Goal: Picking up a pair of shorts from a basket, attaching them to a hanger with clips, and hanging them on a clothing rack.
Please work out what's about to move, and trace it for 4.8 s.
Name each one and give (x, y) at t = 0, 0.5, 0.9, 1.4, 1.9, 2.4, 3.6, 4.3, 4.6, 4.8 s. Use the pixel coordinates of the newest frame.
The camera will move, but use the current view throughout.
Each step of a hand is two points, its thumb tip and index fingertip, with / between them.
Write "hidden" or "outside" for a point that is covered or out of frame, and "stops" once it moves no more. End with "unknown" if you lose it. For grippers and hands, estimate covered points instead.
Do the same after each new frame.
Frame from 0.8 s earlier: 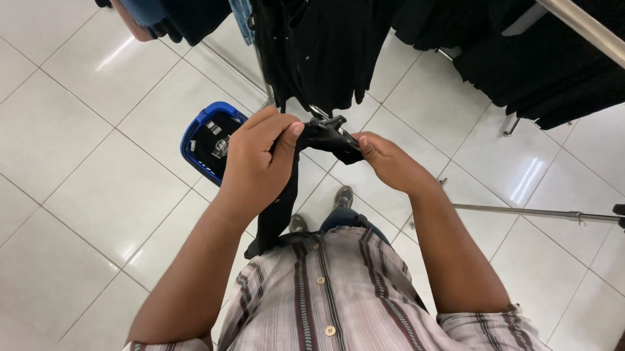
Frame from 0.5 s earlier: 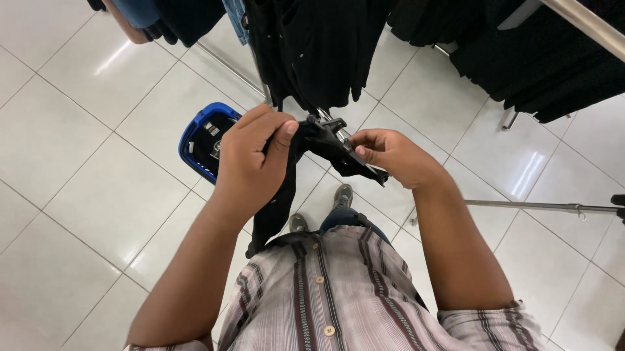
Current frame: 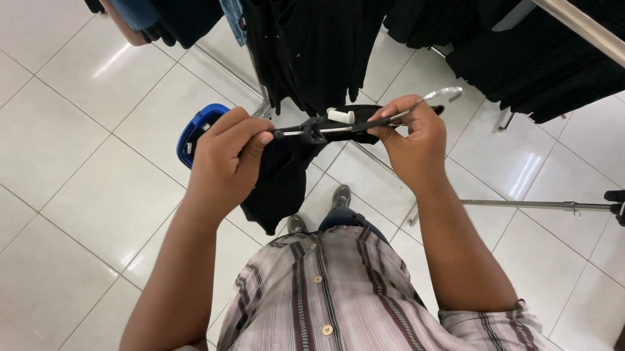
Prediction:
black shorts: (288, 171) (352, 164) (352, 169) (368, 166) (389, 194) (371, 190) (380, 126) (416, 27) (429, 14) (427, 24)
metal clip hanger: (376, 122) (338, 141) (317, 130) (285, 126) (323, 152) (303, 150) (332, 94) (406, 13) outside (419, 7)
left hand: (268, 129)/(276, 132) (332, 162)/(331, 139) (305, 127)/(299, 143) (286, 128)/(280, 129) (361, 166)/(355, 111) (347, 150)/(347, 124) (331, 92)/(321, 100) (409, 10)/(397, 25) outside/(416, 9) (422, 7)/(414, 27)
right hand: (365, 122)/(387, 120) (328, 140)/(338, 135) (438, 127)/(443, 98) (395, 134)/(396, 145) (385, 133)/(388, 147) (373, 140)/(376, 154) (484, 87)/(478, 79) (565, 46)/(550, 64) (569, 45)/(541, 65) (567, 49)/(541, 67)

